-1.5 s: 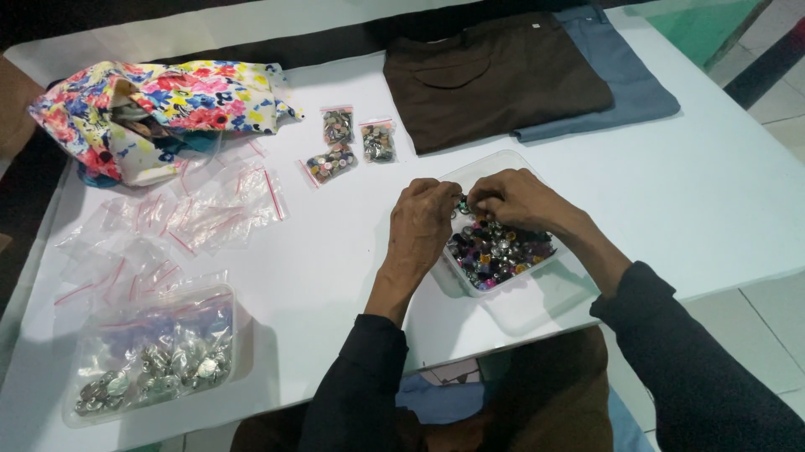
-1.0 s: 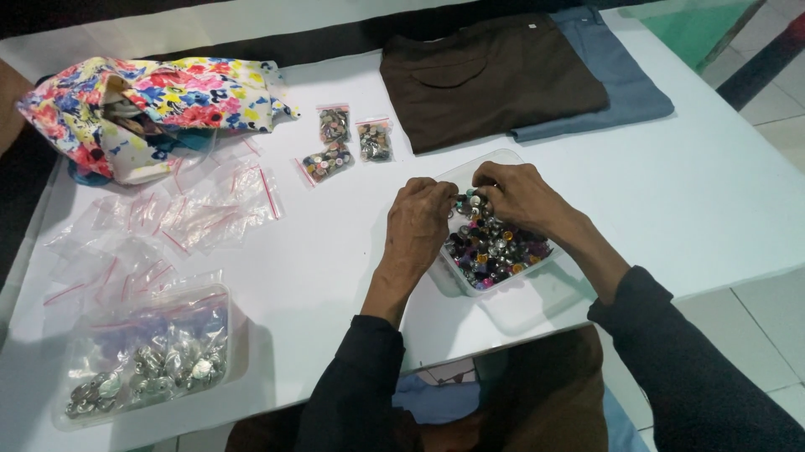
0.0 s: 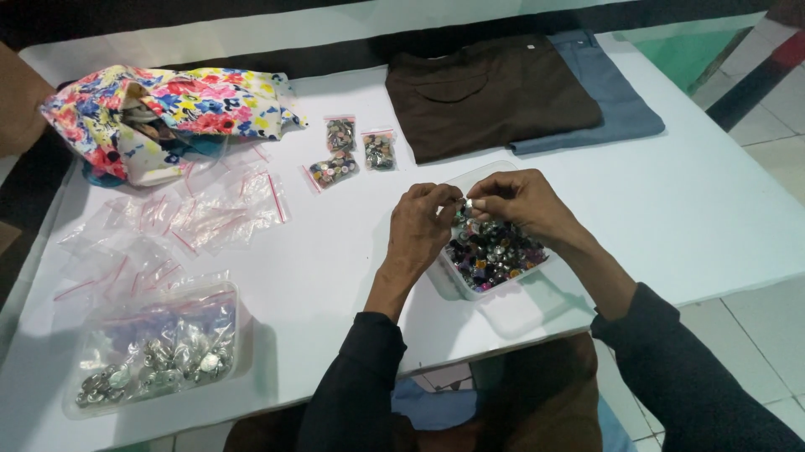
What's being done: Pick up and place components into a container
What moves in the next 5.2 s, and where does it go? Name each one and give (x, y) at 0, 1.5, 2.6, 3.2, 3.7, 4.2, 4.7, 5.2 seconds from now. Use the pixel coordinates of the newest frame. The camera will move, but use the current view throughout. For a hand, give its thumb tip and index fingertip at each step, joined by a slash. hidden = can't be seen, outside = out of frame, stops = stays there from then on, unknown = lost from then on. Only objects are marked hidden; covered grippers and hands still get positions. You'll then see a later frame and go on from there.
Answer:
dark round button: (458, 206) (451, 199) (371, 291) (381, 276) stops
small metallic button: (469, 202) (458, 199) (372, 288) (372, 288) (380, 272) stops
left hand: (455, 205)/(459, 197) (451, 204)/(452, 198) (367, 297)/(365, 290) (357, 285)/(352, 269) (478, 260)/(483, 238) (457, 241)/(476, 228) (459, 232)/(473, 228) (457, 236)/(469, 235)
right hand: (475, 206)/(467, 196) (462, 201)/(453, 188) (386, 290)/(376, 280) (403, 307)/(385, 288) (512, 208)/(507, 201) (527, 230)/(510, 235) (530, 221)/(508, 212) (521, 204)/(506, 203)

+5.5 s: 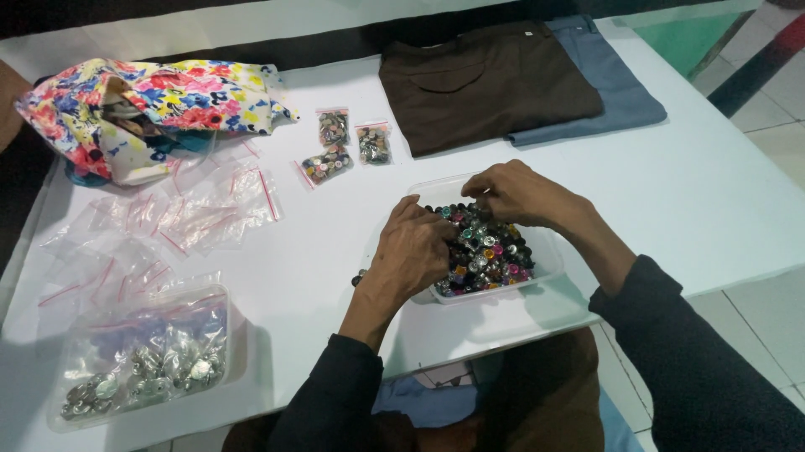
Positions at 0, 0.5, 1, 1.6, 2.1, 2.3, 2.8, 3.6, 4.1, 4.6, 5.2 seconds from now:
left hand: (442, 238)/(455, 239) (442, 247)/(452, 244) (440, 249)/(452, 243) (443, 247)/(455, 237) (441, 251)/(456, 220) (439, 250)/(455, 218) (441, 240)/(449, 230) (430, 232)/(446, 215) (432, 235)/(448, 222) (436, 258)/(447, 248) (430, 238)/(448, 218)
right hand: (480, 200)/(468, 195) (494, 221)/(487, 217) (483, 213)/(480, 210) (498, 237)/(482, 242) (493, 262)/(470, 260) (487, 232)/(465, 235) (506, 224)/(494, 224) (482, 232)/(470, 226) (476, 210)/(473, 208) (479, 236)/(463, 227) (486, 215)/(475, 212)

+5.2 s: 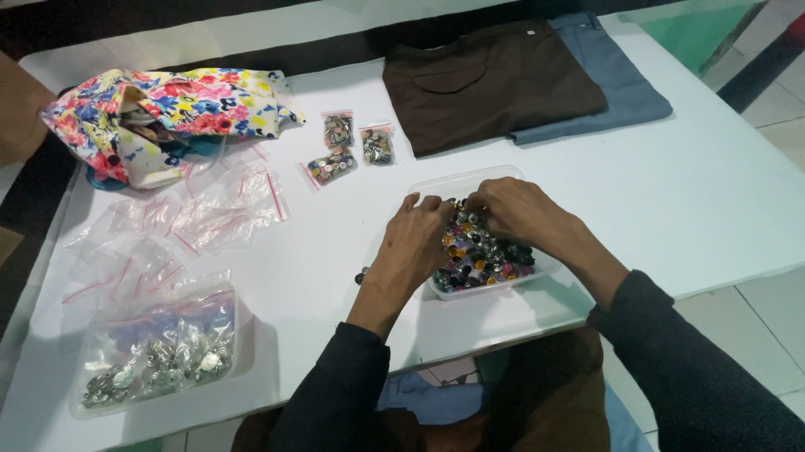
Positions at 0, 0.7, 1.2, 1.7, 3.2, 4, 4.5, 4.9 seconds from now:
left hand: (431, 237)/(449, 217) (421, 214)/(449, 200) (421, 217)/(441, 198) (433, 223)/(444, 209) (431, 203)/(433, 189) (431, 204)/(432, 199) stops
right hand: (486, 214)/(476, 211) (493, 230)/(476, 222) (449, 230)/(452, 234) (468, 232)/(461, 227) (456, 227)/(442, 225) (470, 226)/(454, 220) (461, 222)/(449, 221) (455, 218)/(459, 221)

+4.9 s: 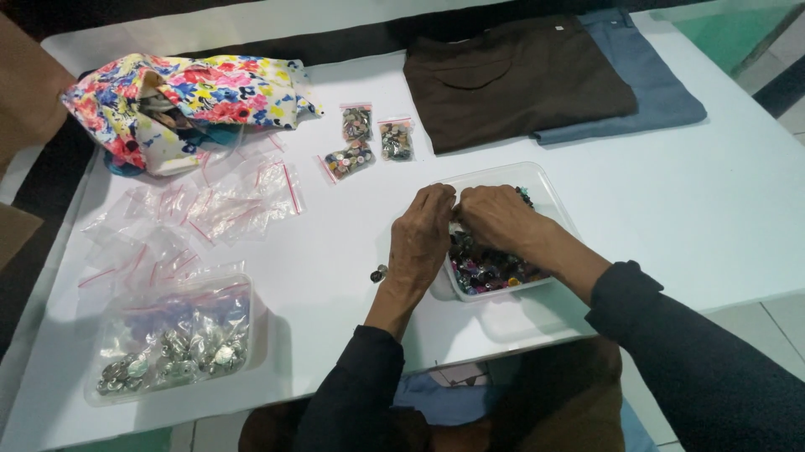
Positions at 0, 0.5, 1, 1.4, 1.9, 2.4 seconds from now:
dark round button: hidden hidden hidden (454, 194) (413, 202) (368, 263)
small metallic button: hidden hidden (460, 200) (459, 189) (420, 200) (382, 263)
left hand: (447, 200)/(454, 193) (447, 197)/(452, 191) (453, 196)/(455, 188) (454, 193)/(455, 187) (405, 200)/(408, 194) (367, 265)/(364, 260)
right hand: (472, 215)/(476, 218) (473, 224)/(468, 220) (467, 200)/(456, 193) (463, 194)/(456, 182) (427, 204)/(423, 191) (391, 266)/(382, 260)

